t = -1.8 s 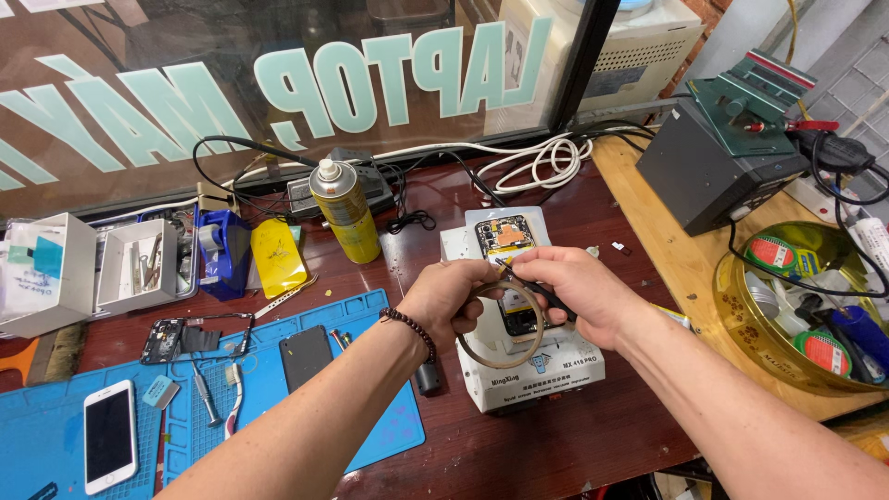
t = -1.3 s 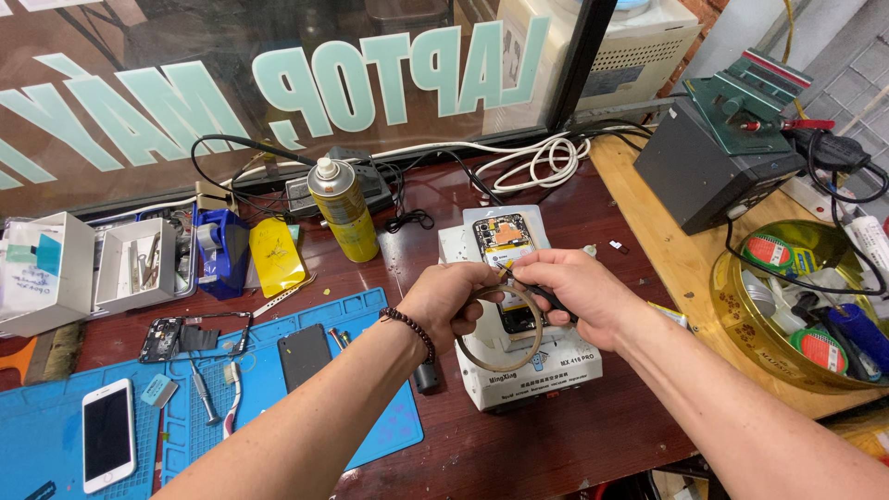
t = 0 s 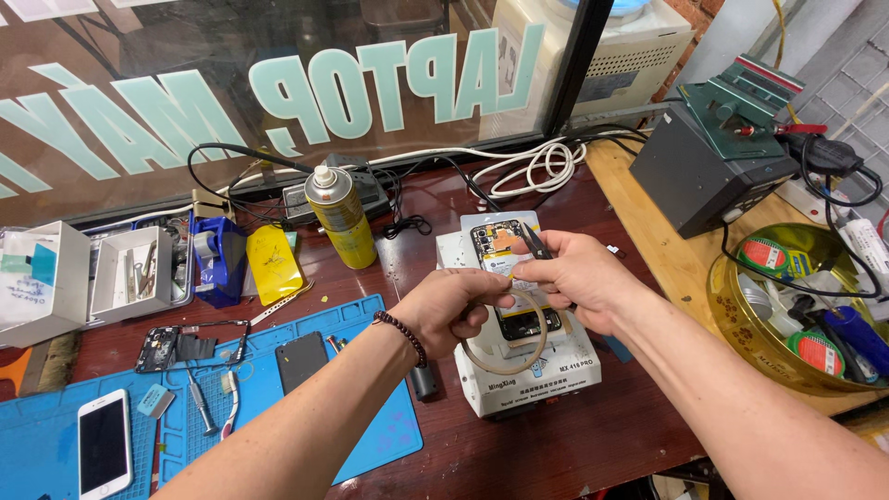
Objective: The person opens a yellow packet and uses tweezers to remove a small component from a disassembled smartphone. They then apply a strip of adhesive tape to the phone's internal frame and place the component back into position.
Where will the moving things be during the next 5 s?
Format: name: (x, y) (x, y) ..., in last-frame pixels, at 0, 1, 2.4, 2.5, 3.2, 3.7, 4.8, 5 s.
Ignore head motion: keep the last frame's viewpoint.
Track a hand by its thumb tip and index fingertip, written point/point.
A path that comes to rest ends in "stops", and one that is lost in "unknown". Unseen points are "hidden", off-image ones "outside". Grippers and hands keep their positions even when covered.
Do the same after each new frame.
thin roll of amber tape: (504, 331) (508, 320) (419, 314) (416, 313) (266, 283) (158, 263) (135, 284) (135, 284)
black tweezers: (536, 246) (555, 299) (522, 279) (483, 280) (410, 282) (391, 280) (491, 271) (509, 269)
small piece of yellow adhesive tape: hidden hidden hidden (448, 252) (373, 259) (356, 255) hidden hidden
left hand: (502, 283)/(502, 287) (496, 270)/(506, 276) (389, 268)/(406, 273) (377, 265)/(402, 270) (256, 259)/(260, 262) (181, 267)/(168, 260) (497, 268)/(493, 272) (490, 258)/(489, 263)
right hand: (516, 269)/(513, 253) (529, 270)/(512, 268) (511, 253)/(500, 254) (474, 253)/(462, 256) (394, 256)/(383, 262) (373, 251)/(366, 257) (514, 277)/(494, 279) (518, 280)/(499, 281)

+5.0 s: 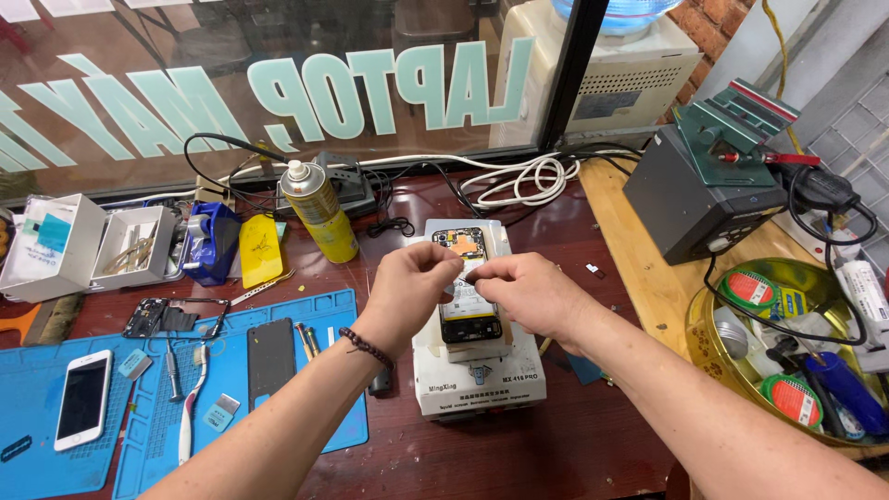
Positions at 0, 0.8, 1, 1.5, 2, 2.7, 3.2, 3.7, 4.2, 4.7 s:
black tweezers: (475, 276) (501, 245) (494, 247) (509, 260) (513, 263) (512, 238) (502, 232) (475, 258) (462, 272) (469, 274)
small piece of yellow adhesive tape: hidden (464, 265) (464, 263) (476, 268) (477, 267) (478, 257) (465, 248) (434, 251) stops
left hand: (459, 263)/(460, 269) (445, 269)/(449, 269) (452, 269)/(453, 258) (451, 263)/(445, 256) (449, 265)/(445, 258) (460, 260)/(460, 254) (444, 249)/(460, 256) (422, 245)/(429, 247) (418, 247)/(423, 244) (426, 252)/(422, 243)
right hand: (481, 287)/(467, 287) (482, 270)/(482, 253) (474, 271)/(471, 247) (494, 282)/(496, 261) (506, 291)/(509, 267) (490, 257)/(491, 248) (473, 247)/(478, 234) (463, 225)/(440, 241) (447, 245)/(433, 248) (451, 250)/(438, 252)

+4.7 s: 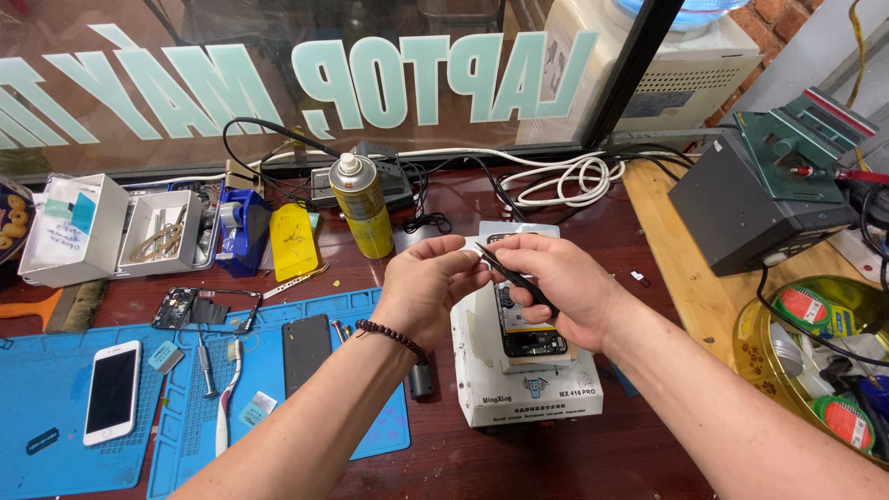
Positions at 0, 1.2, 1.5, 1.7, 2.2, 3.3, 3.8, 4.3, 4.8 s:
black tweezers: (518, 279) (501, 278) (494, 279) (494, 282) (492, 285) (462, 208) (445, 222) (470, 259) (470, 260)
small piece of yellow adhesive tape: (479, 258) (465, 257) (459, 259) (457, 261) (455, 265) (443, 248) (425, 247) stops
left hand: (470, 253)/(463, 242) (461, 258)/(442, 248) (453, 262)/(434, 253) (451, 262)/(430, 253) (446, 265)/(425, 256) (437, 256)/(443, 253) (426, 253)/(429, 260) stops
right hand: (502, 254)/(485, 254) (488, 259)/(474, 260) (480, 262)/(466, 264) (477, 262)/(464, 265) (472, 266)/(459, 265) (448, 241)/(441, 213) (424, 235)/(416, 223) (445, 236)/(430, 248) (447, 240)/(435, 247)

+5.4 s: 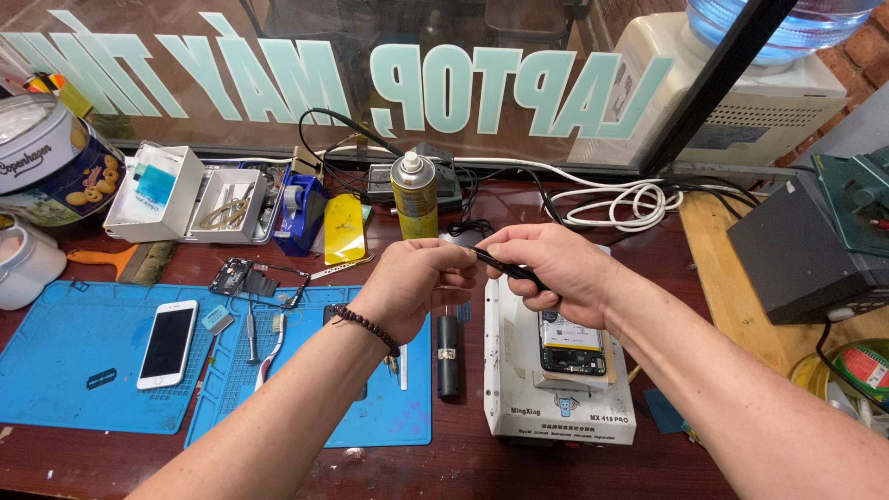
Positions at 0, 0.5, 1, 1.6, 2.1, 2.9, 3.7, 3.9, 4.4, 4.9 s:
black tweezers: (511, 269) (491, 273) (508, 287) (488, 236) (498, 250) (496, 255) (478, 249) (478, 250) (476, 253) (476, 259)
small piece of yellow adhesive tape: (474, 251) (468, 269) (470, 267) (472, 265) hidden hidden (462, 247) (466, 249) (466, 254) hidden
left hand: (467, 255)/(470, 263) (464, 272)/(465, 280) (463, 262)/(469, 268) (467, 268)/(470, 275) (474, 276)/(471, 283) (480, 283)/(478, 274) (455, 251)/(447, 240) (459, 249)/(450, 239) (462, 253)/(452, 244) (462, 258)/(454, 251)
right hand: (491, 251)/(481, 255) (485, 253)/(475, 263) (489, 258)/(477, 266) (487, 242)/(476, 259) (478, 267)/(481, 276) (479, 275)/(487, 289) (490, 260)/(480, 248) (489, 261)/(482, 250) (486, 262)/(478, 251) (486, 266)/(478, 257)

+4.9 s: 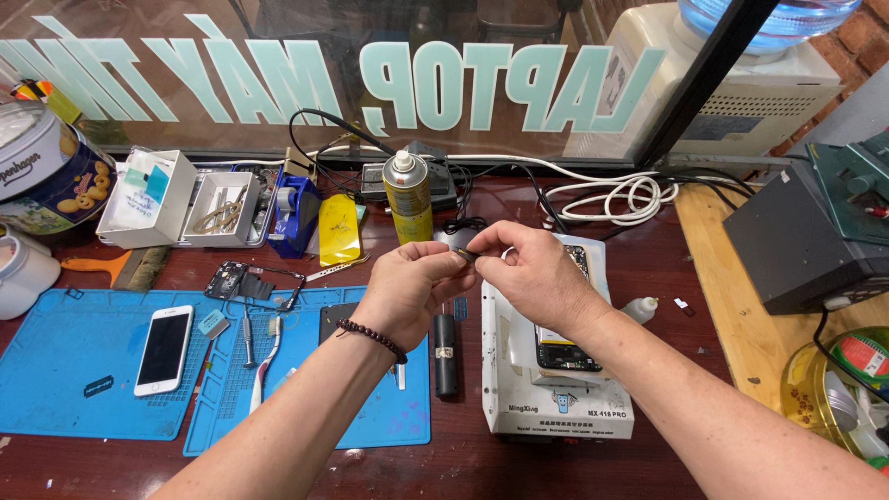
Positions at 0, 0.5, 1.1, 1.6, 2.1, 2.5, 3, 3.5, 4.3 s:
black tweezers: (471, 257) (477, 255) (478, 254) (479, 262) (516, 235) (513, 248) (508, 256) (500, 257) (492, 254)
left hand: (457, 256)/(449, 250) (458, 256)/(447, 248) (462, 252)/(449, 243) (464, 263)/(451, 255) (459, 255)/(460, 244) (473, 261)/(459, 240) (473, 250)/(461, 236) stops
right hand: (481, 265)/(474, 255) (484, 259)/(476, 255) (487, 261)/(477, 254) (485, 269)/(478, 262) (484, 258)/(485, 252) (486, 257)/(487, 223) (491, 257)/(491, 243) (488, 262)/(486, 253) (493, 259)/(485, 252)

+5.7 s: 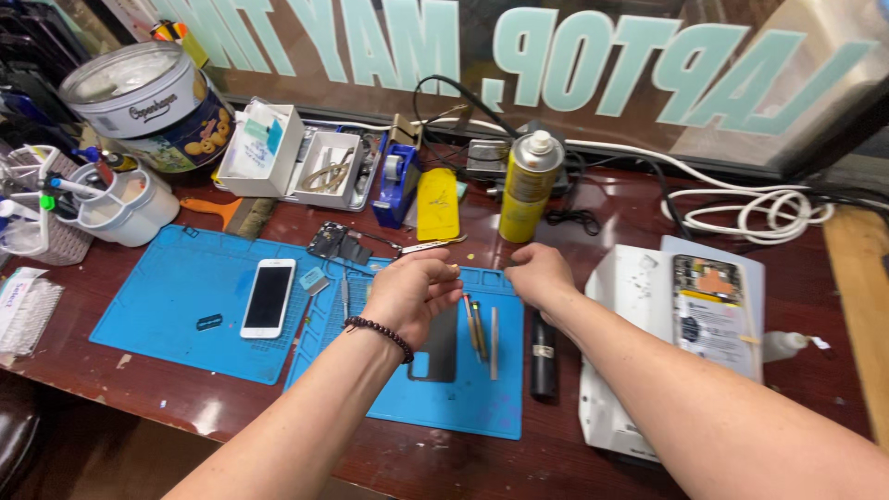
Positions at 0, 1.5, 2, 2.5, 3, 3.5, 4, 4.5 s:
black tweezers: hidden (636, 207) (634, 213) (633, 219) (623, 233) (619, 247) stops
small piece of yellow adhesive tape: hidden (573, 210) (581, 210) (589, 210) (581, 223) (580, 235) stops
left hand: (449, 272)/(446, 252) (559, 215)/(551, 189) (625, 219)/(639, 218) (575, 205)/(590, 204) (565, 216)/(581, 216) (568, 229)/(580, 223) stops
right hand: (505, 275)/(515, 258) (587, 214)/(583, 211) (662, 233)/(660, 227) (642, 220)/(626, 188) (623, 239)/(612, 223) (623, 252)/(609, 239) stops

